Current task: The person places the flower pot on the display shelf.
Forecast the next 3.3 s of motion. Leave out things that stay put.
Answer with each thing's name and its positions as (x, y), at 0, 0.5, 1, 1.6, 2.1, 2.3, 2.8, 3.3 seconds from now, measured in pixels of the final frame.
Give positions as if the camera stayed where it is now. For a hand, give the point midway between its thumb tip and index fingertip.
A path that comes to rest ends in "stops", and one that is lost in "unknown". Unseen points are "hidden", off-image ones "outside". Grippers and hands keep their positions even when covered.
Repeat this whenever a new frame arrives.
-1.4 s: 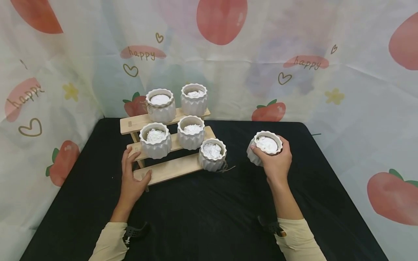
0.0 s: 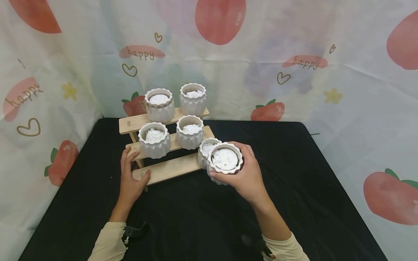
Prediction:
white ribbed flower pot: (224, 162) (196, 172) (182, 166) (178, 164) stops
right hand: (226, 159) (198, 168) (186, 163) (183, 161) (183, 159) (184, 158) stops

